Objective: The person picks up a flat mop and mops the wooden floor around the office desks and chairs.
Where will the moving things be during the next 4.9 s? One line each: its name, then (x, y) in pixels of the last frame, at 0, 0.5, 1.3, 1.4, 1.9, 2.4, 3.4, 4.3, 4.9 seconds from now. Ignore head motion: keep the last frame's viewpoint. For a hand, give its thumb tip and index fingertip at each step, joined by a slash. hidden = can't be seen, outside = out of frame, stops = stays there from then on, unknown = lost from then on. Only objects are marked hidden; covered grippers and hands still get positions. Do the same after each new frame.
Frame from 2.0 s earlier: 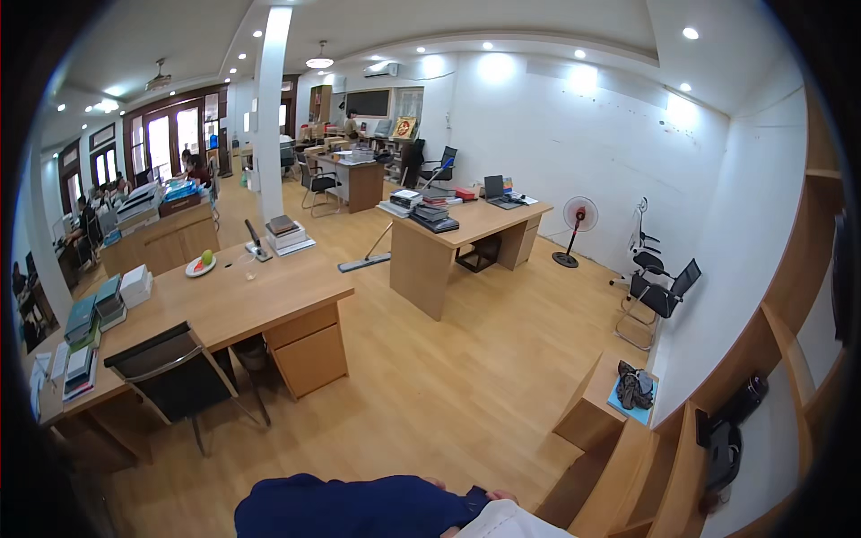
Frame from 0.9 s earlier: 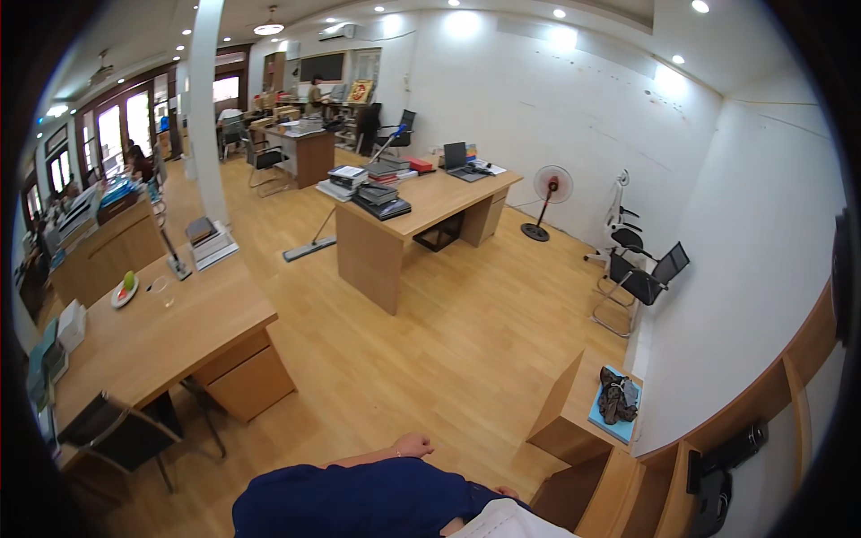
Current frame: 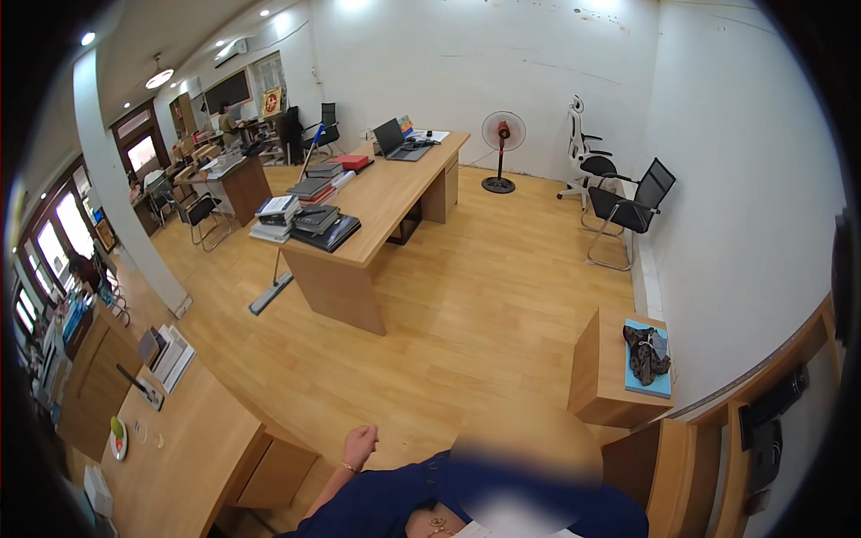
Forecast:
flat mop with blue grip: (278, 257) (278, 257) (278, 257) (278, 257) (278, 257) (278, 257) (324, 138) (242, 200) (252, 242)
left hand: (379, 431)/(377, 442) (381, 371)/(377, 379) (322, 292)/(316, 295) (323, 282)/(318, 286) (324, 236)/(320, 241) (334, 194)/(330, 197) (328, 137)/(317, 131) (226, 165)/(226, 173) (224, 241)/(227, 248)
right hand: (508, 453)/(510, 455) (478, 385)/(480, 391) (428, 347)/(430, 354) (424, 344)/(425, 351) (425, 303)/(429, 309) (425, 296)/(427, 302) (384, 366)/(386, 373) (397, 312)/(402, 321) (420, 302)/(423, 308)

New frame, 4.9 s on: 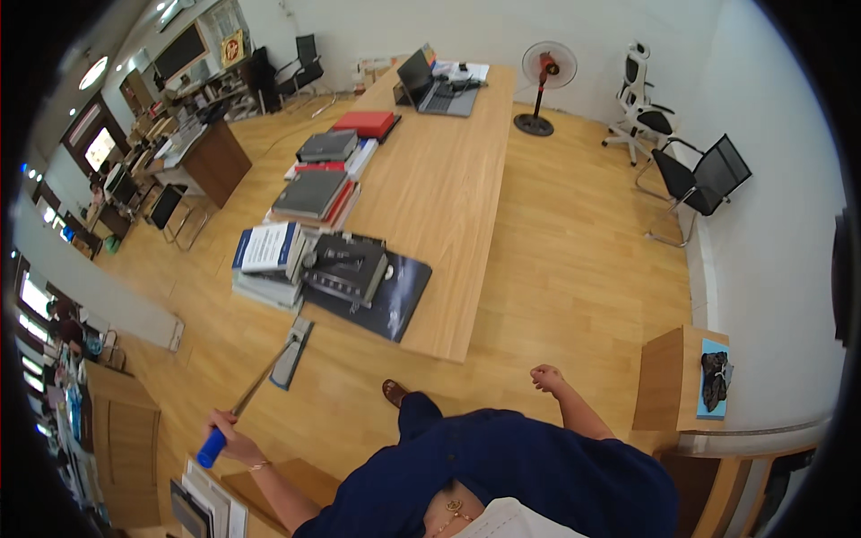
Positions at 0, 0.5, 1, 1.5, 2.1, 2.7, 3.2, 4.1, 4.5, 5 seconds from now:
flat mop with blue grip: (260, 381) (373, 490) (381, 504) (474, 517) (539, 512) (357, 467) (413, 493) (613, 526) (604, 523) (595, 475)
left hand: (213, 408)/(226, 417) (442, 462)/(432, 468) (424, 478)/(418, 475) (495, 482)/(491, 482) (585, 486)/(582, 484) (390, 450)/(390, 446) (464, 474)/(459, 472) (646, 528)/(644, 524) (622, 530)/(621, 526) (593, 487)/(587, 486)
right hand: (528, 372)/(528, 373) (497, 493)/(477, 466) outside outside (711, 507)/(698, 511) (472, 517)/(475, 516) (568, 533)/(572, 531) unknown

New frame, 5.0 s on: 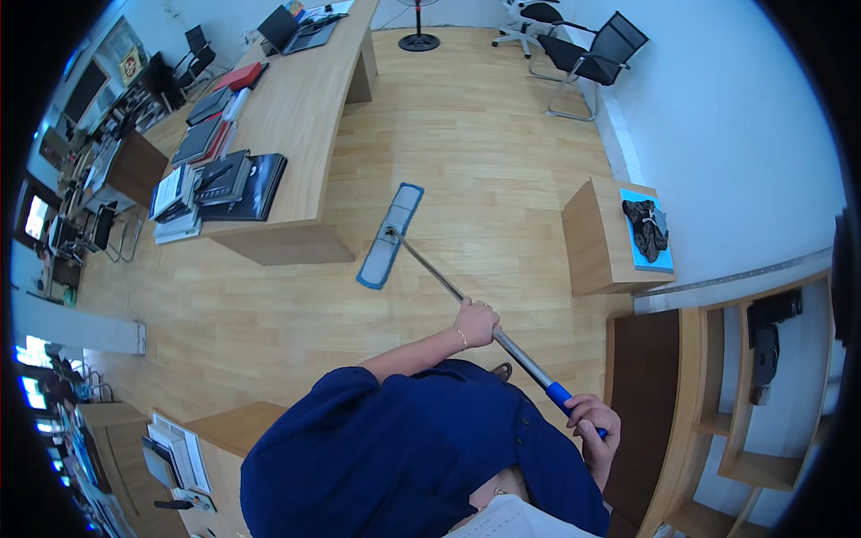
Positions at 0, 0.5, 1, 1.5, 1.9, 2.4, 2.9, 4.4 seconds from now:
flat mop with blue grip: (447, 284) (566, 347) (548, 297) (484, 225) (449, 190) (404, 168) (457, 134) (407, 120)
left hand: (496, 329)/(489, 330) (600, 412)/(595, 408) (579, 349)/(574, 347) (526, 271)/(524, 271) (506, 227)/(503, 227) (452, 201)/(446, 197) (505, 166)/(502, 165) (450, 147)/(451, 139)
right hand: (583, 426)/(580, 431) (713, 501)/(698, 503) (692, 411)/(680, 418) (639, 299)/(632, 304) (597, 226)/(597, 219) (518, 191)/(513, 181) (587, 142)/(575, 132) (493, 128)/(482, 125)

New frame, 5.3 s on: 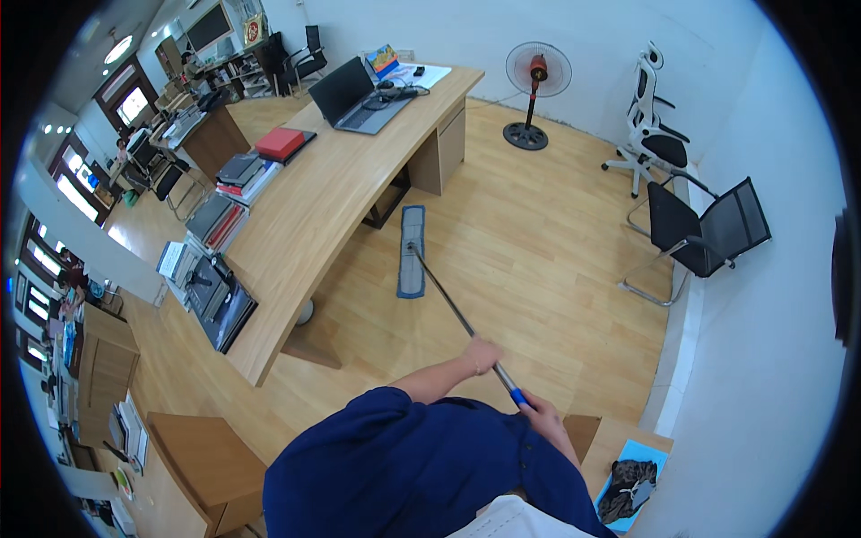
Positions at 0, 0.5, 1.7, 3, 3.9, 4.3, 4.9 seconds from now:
flat mop with blue grip: (451, 304) (425, 265) (484, 318) (559, 422) (398, 401) (473, 468) outside
left hand: (489, 360)/(489, 360) (459, 317)/(460, 315) (535, 382)/(531, 377) (590, 480)/(588, 471) (432, 422)/(428, 422) (501, 505)/(496, 502) outside
right hand: (521, 405)/(521, 390) (477, 355)/(482, 338) (581, 426)/(589, 403) outside (519, 537)/(513, 533) outside unknown

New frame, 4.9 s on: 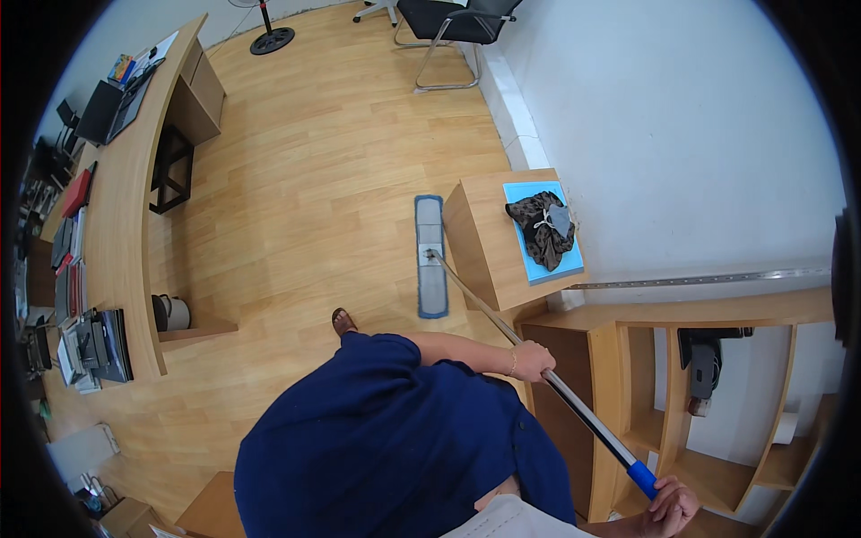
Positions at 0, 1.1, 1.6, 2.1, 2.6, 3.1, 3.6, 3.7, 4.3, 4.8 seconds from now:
flat mop with blue grip: (498, 321) (311, 202) (223, 216) (211, 330) (299, 170) (424, 91) (385, 114) (370, 129) (408, 124) (439, 100)
left hand: (544, 381)/(537, 373) (361, 232)/(355, 224) (245, 278)/(235, 276) (135, 516)/(145, 500) (165, 300)/(182, 283) (400, 128)/(398, 134) (273, 144)/(267, 175) (218, 171)/(220, 198) (289, 159)/(276, 177) (377, 123)/(353, 128)
right hand: (684, 507)/(674, 500) (382, 317)/(368, 312) (226, 269)/(212, 247) (247, 337)/(247, 328) (312, 201)/(313, 200) (400, 130)/(412, 127) (343, 165)/(359, 165) (325, 184)/(344, 185) (366, 163)/(378, 171) (399, 127)/(412, 135)

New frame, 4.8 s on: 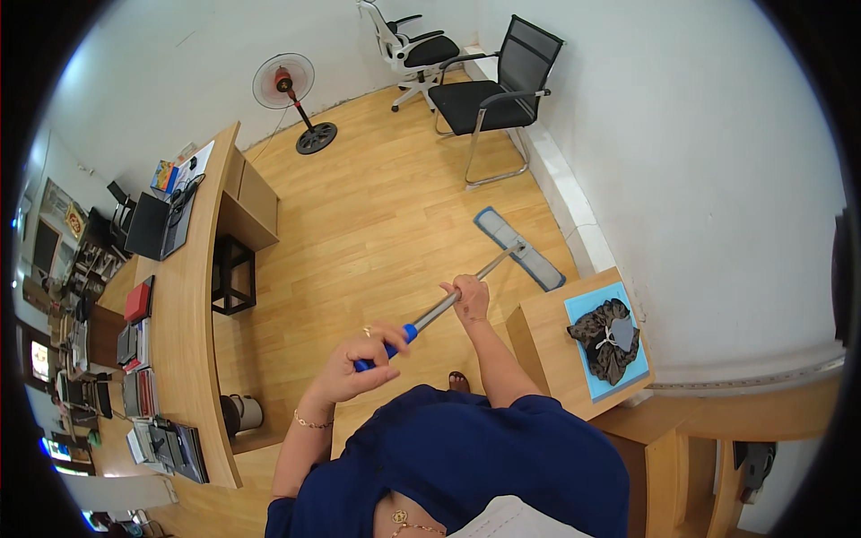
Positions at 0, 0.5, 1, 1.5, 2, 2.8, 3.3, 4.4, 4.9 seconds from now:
flat mop with blue grip: (475, 278) (496, 241) (477, 265) (330, 398) (304, 428) (306, 346) (359, 300) (409, 318) (370, 269)
left hand: (399, 384)/(377, 384) (436, 333)/(435, 309) (409, 346)/(407, 324) (252, 514)/(246, 498) outside/(260, 531) (304, 380)/(299, 371) (382, 390)/(375, 365) (521, 333)/(509, 329) (449, 284)/(446, 283)
right hand: (443, 285)/(457, 292) (477, 268)/(476, 257) (459, 288)/(462, 277) (329, 424)/(334, 408) (322, 439)/(327, 429) (308, 380)/(301, 369) (415, 320)/(419, 322) (638, 366)/(619, 355) (507, 287)/(507, 284)

